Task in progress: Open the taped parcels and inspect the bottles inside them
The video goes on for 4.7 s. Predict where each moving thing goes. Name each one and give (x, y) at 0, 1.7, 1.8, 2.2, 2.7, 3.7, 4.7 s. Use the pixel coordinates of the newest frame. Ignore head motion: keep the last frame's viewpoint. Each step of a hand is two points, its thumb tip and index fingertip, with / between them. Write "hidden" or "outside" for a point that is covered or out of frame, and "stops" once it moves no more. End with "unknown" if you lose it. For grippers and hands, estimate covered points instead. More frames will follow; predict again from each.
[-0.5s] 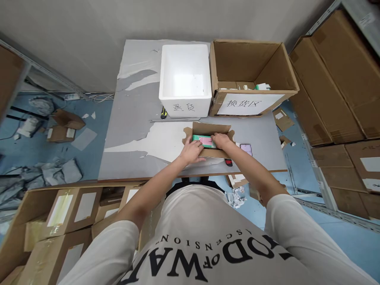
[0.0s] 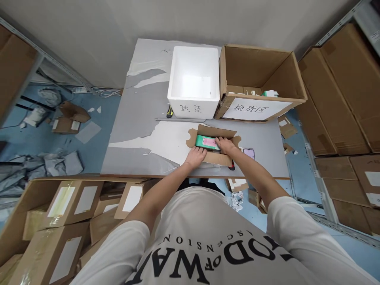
small brown cardboard mailer box: (214, 146) (185, 130) stops
green and white product box: (207, 142) (212, 149) (209, 150) (209, 153) (206, 154) (205, 157) (206, 159)
left hand: (202, 154)/(205, 152) (212, 162)/(200, 143) (214, 158)/(201, 143) (210, 162)/(204, 148) (210, 163)/(204, 149) (201, 162)/(202, 144) (206, 164)/(208, 162)

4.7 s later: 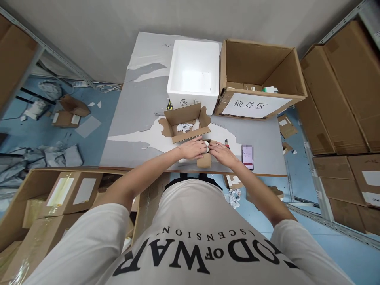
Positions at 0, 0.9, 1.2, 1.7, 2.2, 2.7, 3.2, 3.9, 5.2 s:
green and white product box: (204, 153) (199, 149) (199, 149) (200, 151) (214, 166) stops
cream insulated bottle: hidden (202, 146) (202, 145) (206, 143) (217, 133) (207, 133) (208, 132) (204, 131) (219, 129)
left hand: (204, 158)/(206, 156) (206, 157)/(201, 141) (206, 156)/(202, 141) (207, 155)/(200, 140) (205, 152)/(195, 137) (200, 132)/(203, 125) (197, 129)/(207, 127) (198, 133)/(205, 129) (204, 145)/(213, 145)
right hand: (215, 154)/(208, 154) (200, 152)/(207, 143) (202, 153)/(206, 143) (209, 147)/(212, 137) (238, 142)/(240, 132) (216, 157)/(214, 151) (216, 155)/(214, 148) (220, 147)/(214, 146) (229, 124)/(229, 121)

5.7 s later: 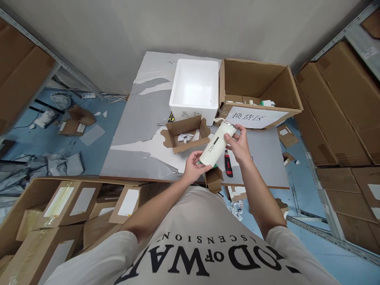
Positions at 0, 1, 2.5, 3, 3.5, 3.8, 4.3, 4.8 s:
green and white product box: (213, 177) (211, 174) (210, 163) (207, 162) (205, 160) (208, 161) (208, 160) (211, 157)
cream insulated bottle: (217, 144) (221, 145) (214, 155) (208, 155) (207, 153) (209, 157) hidden hidden
left hand: (212, 168)/(203, 154) (205, 172)/(207, 163) (202, 151)/(204, 151) (202, 151)/(203, 150) (202, 150)/(201, 149) (199, 148)/(199, 148) (200, 170)/(206, 157) (205, 165)/(207, 159)
right hand: (226, 134)/(233, 127) (232, 136)/(238, 128) (222, 161)/(218, 152) (210, 166)/(205, 155) (203, 168)/(202, 153) (209, 163)/(212, 148) (218, 167)/(211, 156) (213, 162)/(211, 151)

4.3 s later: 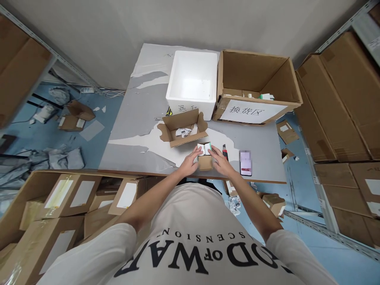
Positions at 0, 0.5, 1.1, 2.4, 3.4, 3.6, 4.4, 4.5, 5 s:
small brown cardboard mailer box: (183, 128) (183, 128) (183, 128) (183, 130) (184, 131) (184, 129) (184, 134) (186, 136) (198, 145)
green and white product box: (204, 154) (207, 151) (206, 151) (216, 141) (270, 99) (256, 94) stops
white paper scraps: (183, 131) (183, 131) (183, 131) (183, 131) (183, 131) (183, 131) (183, 136) (184, 140) hidden
left hand: (196, 164)/(203, 151) (202, 159)/(204, 153) (201, 156)/(201, 146) (188, 152)/(186, 140) (186, 152)/(184, 140) (184, 151)/(180, 140) (176, 154)/(170, 145) (176, 156)/(170, 146) (183, 157)/(177, 142)
right hand: (214, 161)/(207, 150) (209, 156)/(208, 145) (207, 147)/(202, 144) (221, 144)/(223, 134) (277, 96)/(285, 102) (275, 101)/(284, 97) unknown

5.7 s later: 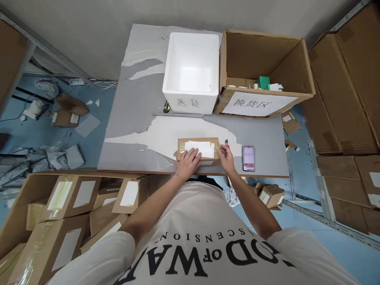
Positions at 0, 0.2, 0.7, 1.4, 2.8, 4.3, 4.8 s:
small brown cardboard mailer box: (198, 150) (198, 152) (200, 154) (199, 153) (198, 154) (215, 146) (319, 224)
red and black utility knife: (227, 146) (228, 153) (220, 135) (191, 152) (239, 159) hidden (228, 148)
left hand: (198, 162)/(202, 155) (195, 164)/(201, 157) (194, 168)/(201, 164) (195, 167)/(201, 163) (192, 167)/(199, 162) (198, 167)/(193, 154) (296, 235)/(293, 210)
right hand: (219, 151)/(220, 145) (228, 149)/(230, 148) (223, 146)/(222, 133) (205, 154)/(191, 153) (257, 167)/(239, 158) (243, 169)/(246, 156) unknown

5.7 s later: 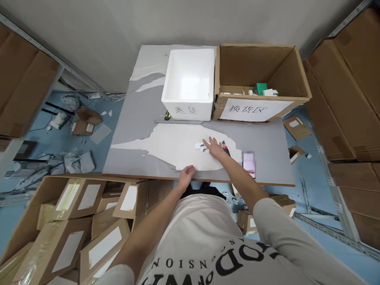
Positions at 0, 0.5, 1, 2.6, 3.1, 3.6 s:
white paper scraps: (202, 146) (202, 164) (277, 203) hidden hidden hidden
taped brown parcel with white labels: (104, 248) (104, 248) hidden (66, 269) (68, 270) outside
left hand: (198, 171)/(195, 168) (201, 166)/(198, 161) (270, 208)/(273, 201) (74, 282)/(78, 278) outside/(90, 275) outside/(43, 281)
right hand: (212, 151)/(204, 143) (206, 164)/(204, 162) (274, 213)/(272, 204) (121, 240)/(126, 233) (115, 244)/(124, 236) (76, 240)/(86, 212)

